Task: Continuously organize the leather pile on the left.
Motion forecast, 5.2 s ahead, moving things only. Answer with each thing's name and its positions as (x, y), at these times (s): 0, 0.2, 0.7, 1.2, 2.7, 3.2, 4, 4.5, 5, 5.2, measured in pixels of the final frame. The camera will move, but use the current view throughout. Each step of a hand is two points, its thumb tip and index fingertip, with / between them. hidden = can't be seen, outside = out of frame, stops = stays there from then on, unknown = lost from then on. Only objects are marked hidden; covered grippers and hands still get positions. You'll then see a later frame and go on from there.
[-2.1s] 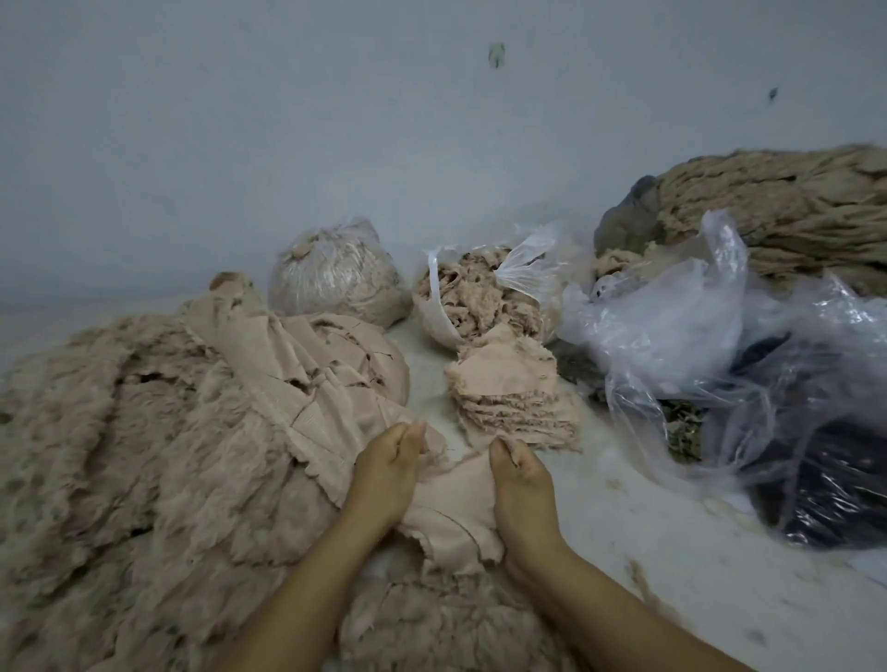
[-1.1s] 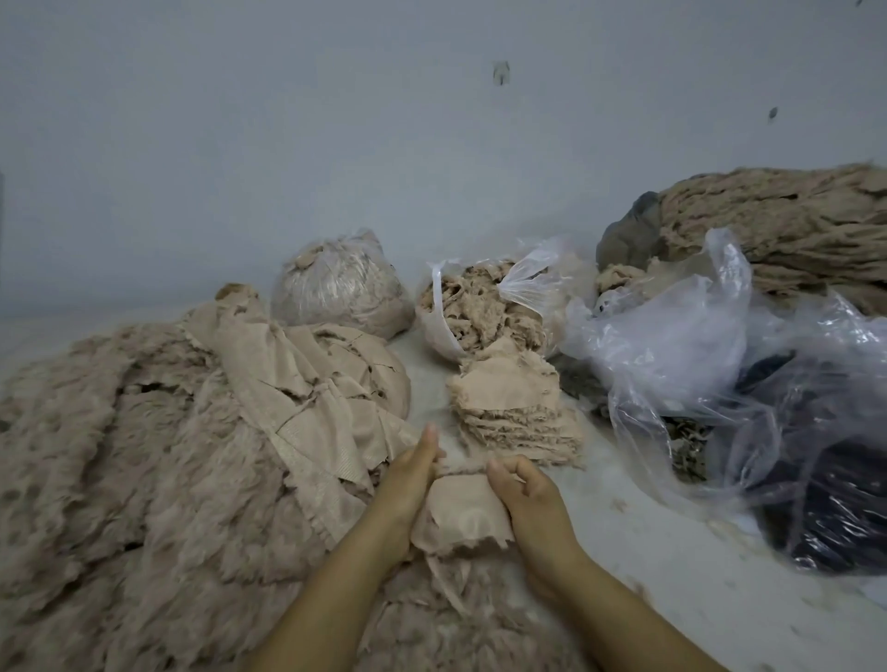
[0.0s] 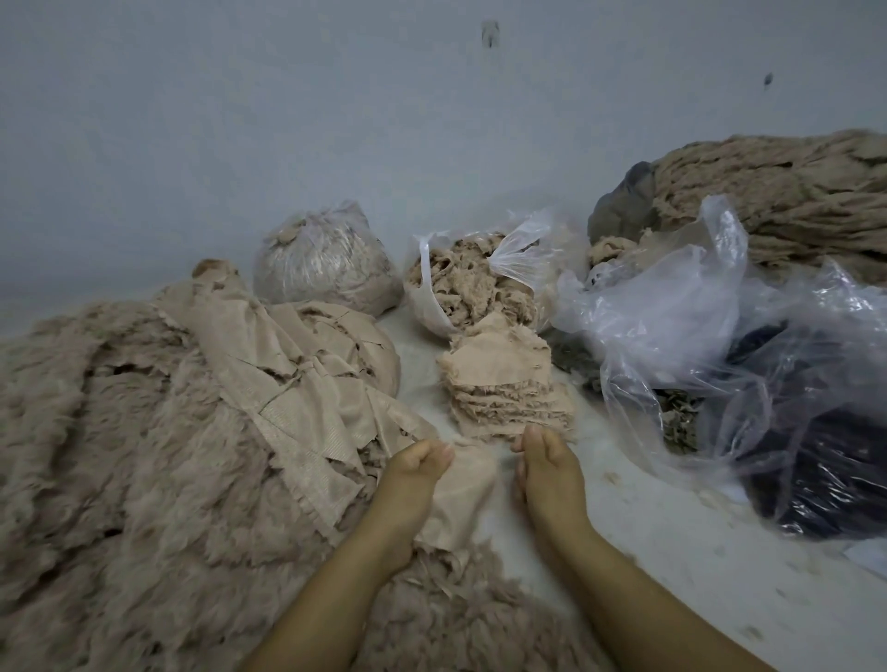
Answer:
large beige pre-cut faux fur sheet: (298, 388) (298, 390) (297, 388) (293, 386) (293, 386) (299, 382) (284, 377) (289, 389) stops
beige faux fur piece: (460, 492) (468, 503) (483, 483) (488, 453) (549, 477) stops
beige faux fur piece: hidden hidden hidden hidden (425, 469) (454, 478) (438, 462) (460, 484) (450, 493) (448, 513)
left hand: (452, 441)/(460, 462) (464, 446)/(474, 470) (461, 453)/(464, 459) (415, 423)/(428, 458) (379, 465)/(400, 435) (436, 451)/(454, 453) (356, 424)/(356, 414) (419, 447)/(430, 461) (409, 441)/(433, 448) (414, 440)/(432, 453)
right hand: (528, 421)/(508, 446) (479, 433)/(482, 464) (521, 416)/(499, 437) (520, 414)/(518, 435) (439, 467)/(451, 479) (434, 465)/(438, 452) (448, 479)/(468, 487) (475, 437)/(468, 453) (460, 453)/(465, 474) (454, 461)/(451, 471)

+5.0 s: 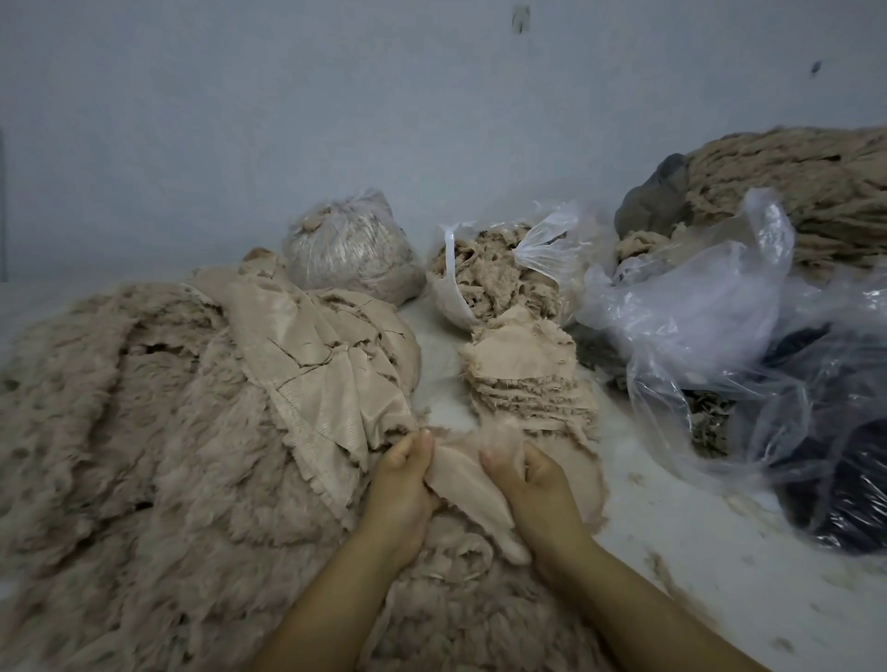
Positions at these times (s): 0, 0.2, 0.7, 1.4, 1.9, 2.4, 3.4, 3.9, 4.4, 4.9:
beige faux fur piece: (471, 485) (469, 505) (481, 467) (542, 462) (575, 470) stops
beige faux fur piece: hidden hidden hidden hidden hidden hidden hidden (406, 442) (427, 490) (452, 472)
left hand: (430, 431)/(454, 440) (435, 431)/(453, 444) (481, 462)/(481, 455) (432, 423)/(443, 425) (458, 457)/(476, 464) (434, 428)/(425, 461) (340, 420)/(284, 390) (355, 414)/(357, 433) (355, 416)/(360, 415) (437, 449)/(439, 443)
right hand: (482, 446)/(485, 467) (476, 453)/(472, 463) (495, 440)/(487, 450) (577, 412)/(575, 442) (482, 402)/(474, 461) (479, 448)/(479, 456) (416, 431)/(408, 455) (430, 431)/(449, 429) (458, 481)/(447, 479) (460, 457)/(441, 452)

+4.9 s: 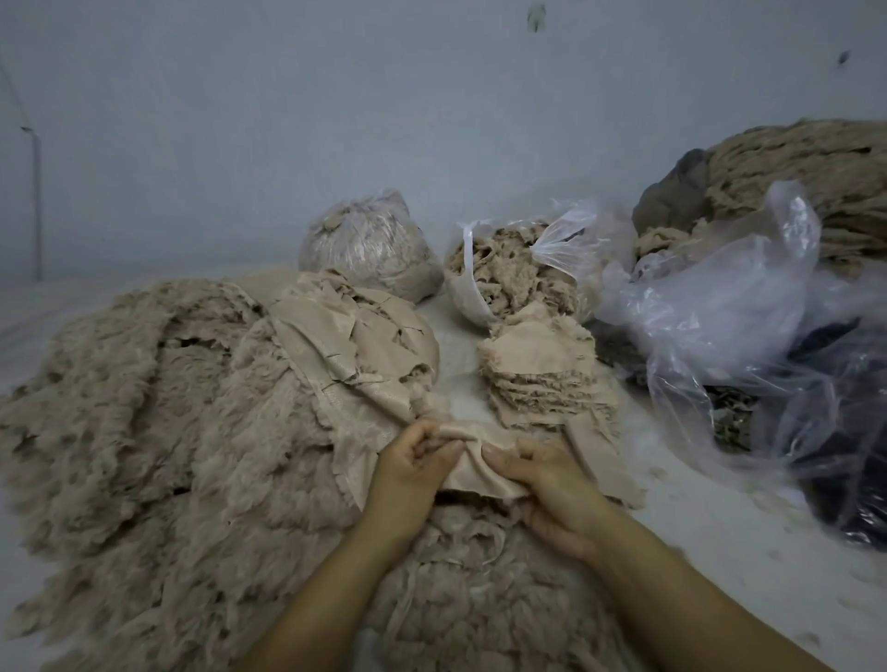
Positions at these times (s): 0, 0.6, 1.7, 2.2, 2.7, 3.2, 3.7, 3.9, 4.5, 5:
large beige pre-cut faux fur sheet: (346, 371) (342, 359) (340, 357) (340, 357) (340, 357) (347, 343) (360, 362) (365, 365) (369, 348) (371, 348)
beige faux fur piece: (475, 461) (513, 448) (509, 444) (462, 425) (554, 397) (603, 453) stops
beige faux fur piece: hidden hidden hidden hidden hidden hidden (408, 494) (432, 468) (476, 469) (470, 479)
left hand: (459, 441)/(461, 434) (414, 412)/(430, 438) (462, 400)/(477, 400) (429, 372)/(443, 384) (501, 374)/(505, 392) (396, 365)/(393, 362) (399, 453)/(390, 448) (418, 440)/(399, 445) (439, 398)/(455, 411) (415, 386)/(442, 401)
right hand: (482, 447)/(463, 444) (527, 409)/(512, 407) (524, 415)/(522, 416) (535, 438)/(528, 502) (573, 386)/(575, 396) (461, 435)/(457, 454) (409, 411)/(420, 434) (454, 409)/(443, 425) (493, 429)/(491, 454) (462, 435)/(456, 434)

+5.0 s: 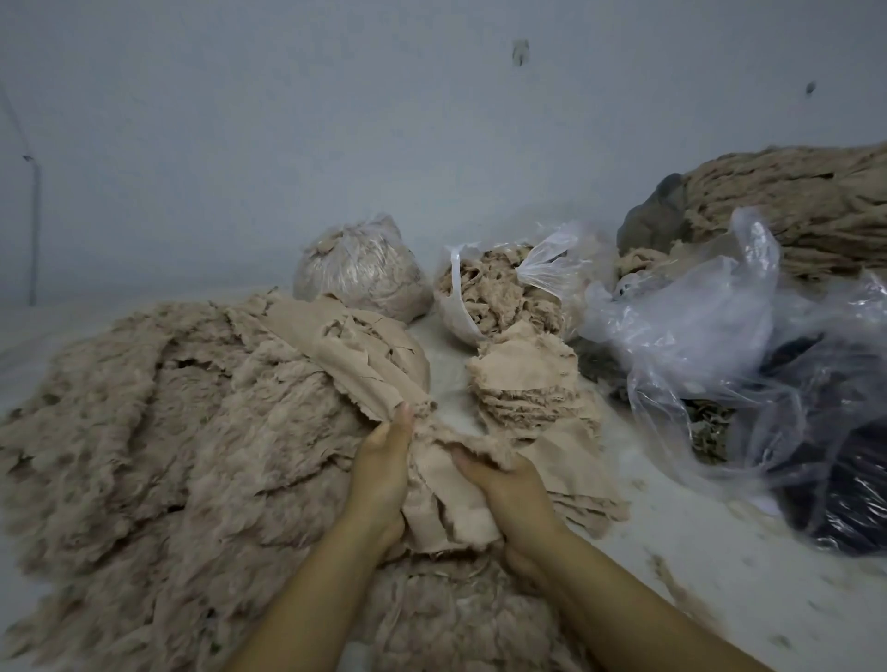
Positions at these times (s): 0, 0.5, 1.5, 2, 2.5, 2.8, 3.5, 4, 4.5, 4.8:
beige faux fur piece: (455, 492) (496, 489) (475, 472) (505, 445) (557, 459) stops
beige faux fur piece: hidden hidden hidden hidden hidden hidden (399, 460) (419, 455) (427, 439) (443, 448)
left hand: (403, 403)/(429, 417) (366, 432)/(374, 430) (453, 413)/(492, 429) (431, 427)/(451, 438) (353, 419)/(355, 428) (416, 462)/(432, 479) (380, 421)/(403, 417) (377, 430)/(394, 426) (382, 431)/(402, 422) (353, 427)/(373, 436)
right hand: (448, 450)/(443, 449) (509, 445)/(499, 454) (487, 408)/(483, 422) (538, 391)/(534, 402) (423, 425)/(417, 452) (387, 403)/(382, 427) (406, 452)/(388, 464) (454, 438)/(428, 432) (459, 432)/(439, 433) (463, 426)/(438, 434)

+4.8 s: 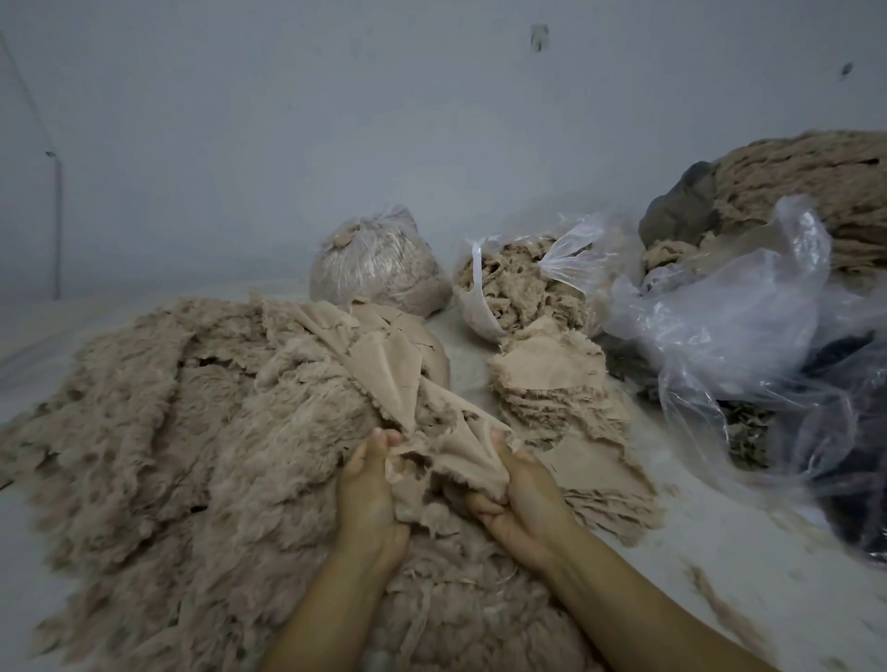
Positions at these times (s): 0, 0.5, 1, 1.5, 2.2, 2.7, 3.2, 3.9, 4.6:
beige faux fur piece: (468, 450) (479, 503) (446, 537) (460, 517) (466, 483) (502, 482) (544, 458) (619, 444) (619, 444)
left hand: (375, 427)/(396, 437) (385, 417)/(419, 431) (409, 435)/(420, 454) (455, 465)/(466, 464) (445, 434)/(464, 435) (451, 437)/(462, 451) (440, 432)/(450, 444) (422, 438)/(441, 453) (450, 476)/(435, 467)
right hand: (488, 428)/(463, 436) (471, 464)/(450, 463) (432, 518)/(422, 508) (452, 491)/(451, 475) (487, 438)/(473, 466) (542, 432)/(527, 450) (577, 383)/(567, 402) (457, 450)/(450, 453) (505, 439)/(508, 450)

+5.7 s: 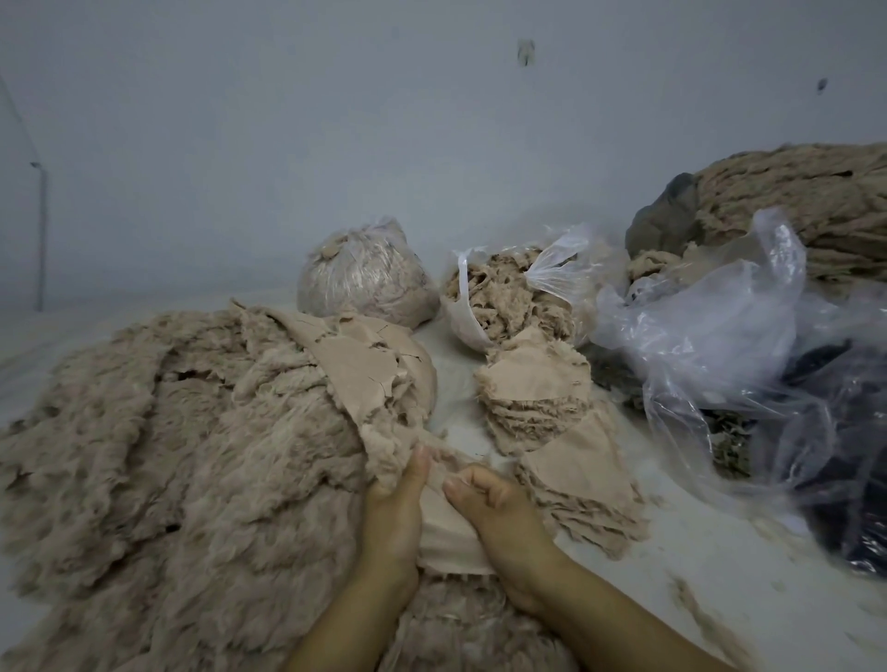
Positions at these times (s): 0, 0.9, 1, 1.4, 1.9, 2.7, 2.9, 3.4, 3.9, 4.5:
beige faux fur piece: (450, 527) (456, 512) (462, 532) (512, 489) (500, 476) (533, 501) (505, 551) (563, 446) (557, 443) (585, 455)
left hand: (426, 448)/(439, 464) (437, 449)/(457, 464) (456, 457)/(477, 471) (439, 446)/(463, 471) (452, 472)/(450, 464) (455, 457)/(479, 466) (448, 452)/(461, 471) (413, 456)/(399, 457) (397, 455)/(404, 450) (416, 466)/(410, 456)
right hand: (441, 481)/(447, 503) (462, 468)/(454, 487) (455, 472)/(466, 498) (513, 429)/(498, 453) (534, 420)/(517, 437) (510, 437)/(504, 458) (467, 477)/(478, 501) (548, 427)/(549, 415) (535, 449)/(542, 428) (613, 430)/(607, 433)

